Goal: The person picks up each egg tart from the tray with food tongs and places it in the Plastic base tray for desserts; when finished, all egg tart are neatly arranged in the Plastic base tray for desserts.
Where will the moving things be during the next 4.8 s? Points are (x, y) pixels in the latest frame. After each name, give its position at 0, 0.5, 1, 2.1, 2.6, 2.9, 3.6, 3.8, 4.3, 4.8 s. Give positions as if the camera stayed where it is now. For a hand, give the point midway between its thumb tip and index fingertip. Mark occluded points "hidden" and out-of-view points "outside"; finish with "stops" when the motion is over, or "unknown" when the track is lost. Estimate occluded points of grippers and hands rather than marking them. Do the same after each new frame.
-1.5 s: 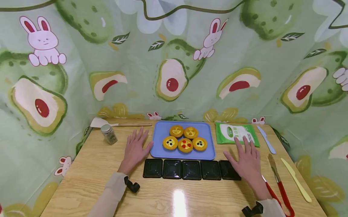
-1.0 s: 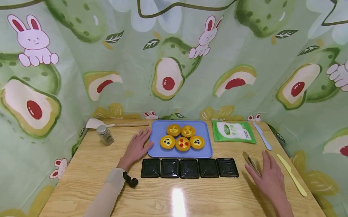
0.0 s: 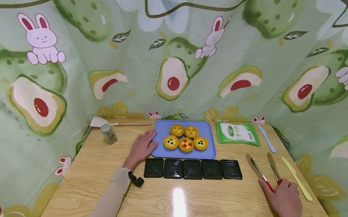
metal tongs with red handles: (271, 180) (273, 179) (259, 170) (220, 156) (219, 156) (219, 156) (219, 154) (221, 153) (221, 153) (208, 156)
egg tart with blueberries: (201, 143) (201, 143) (201, 143) (201, 143) (201, 143) (201, 143) (202, 142) (203, 140) (201, 139) (186, 143)
right hand: (268, 182) (269, 180) (255, 172) (220, 160) (218, 159) (218, 159) (218, 158) (220, 158) (218, 157) (205, 156)

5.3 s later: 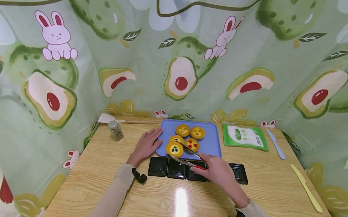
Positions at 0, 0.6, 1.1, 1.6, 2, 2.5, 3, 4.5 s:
metal tongs with red handles: (197, 161) (185, 171) (183, 173) (182, 172) (184, 168) (195, 162) (207, 158) (208, 158)
egg tart with blueberries: (175, 150) (160, 163) stops
right hand: (196, 164) (182, 170) (179, 171) (180, 170) (182, 168) (193, 164) (204, 158) (207, 161)

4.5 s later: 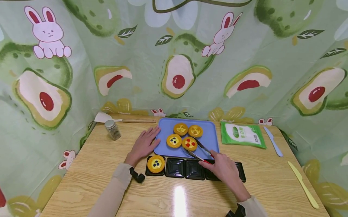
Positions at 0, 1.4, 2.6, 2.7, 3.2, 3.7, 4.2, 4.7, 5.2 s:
metal tongs with red handles: (206, 156) (207, 156) (200, 175) (200, 175) (199, 175) (198, 175) (204, 167) (214, 155) (217, 147)
egg tart with red berries: (189, 144) (190, 143) (176, 164) stops
right hand: (205, 159) (206, 159) (197, 173) (197, 173) (196, 174) (197, 177) (203, 170) (212, 158) (216, 151)

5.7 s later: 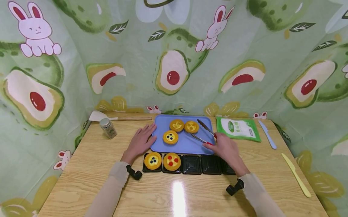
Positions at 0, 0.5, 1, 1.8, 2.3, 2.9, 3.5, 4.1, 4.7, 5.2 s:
metal tongs with red handles: (210, 139) (207, 137) (207, 138) (210, 140) (215, 150) (219, 170) (216, 175) (215, 176) (216, 174) (217, 166)
egg tart with yellow fruit chunks: (191, 127) (191, 127) (192, 127) (193, 129) (195, 138) (194, 157) (193, 162) stops
right hand: (209, 143) (206, 142) (206, 142) (209, 145) (213, 154) (216, 172) (214, 177) (212, 174) (213, 172) (213, 164)

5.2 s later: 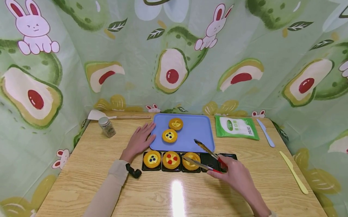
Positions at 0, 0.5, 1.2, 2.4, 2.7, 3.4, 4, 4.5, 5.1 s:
metal tongs with red handles: (216, 164) (210, 144) (201, 134) (195, 132) (195, 132) (201, 131) (207, 136) (217, 139) (230, 154)
egg tart with yellow fruit slices: (176, 124) (176, 124) (176, 124) (176, 124) (176, 124) (181, 123) (186, 125) (195, 126) (206, 139)
right hand: (212, 162) (210, 150) (200, 138) (194, 136) (195, 136) (201, 137) (205, 138) (215, 144) (227, 158)

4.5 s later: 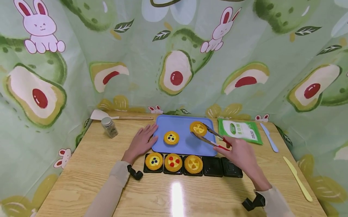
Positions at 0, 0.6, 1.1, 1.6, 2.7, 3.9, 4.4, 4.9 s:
metal tongs with red handles: (221, 142) (234, 157) (240, 176) (239, 180) (240, 180) (199, 149) (191, 145) (189, 144)
egg tart with yellow fruit slices: (198, 129) (209, 142) (215, 160) (216, 164) (213, 166) (213, 166) hidden hidden
right hand: (218, 147) (230, 162) (235, 176) (235, 181) (237, 184) (198, 153) (190, 147) (189, 148)

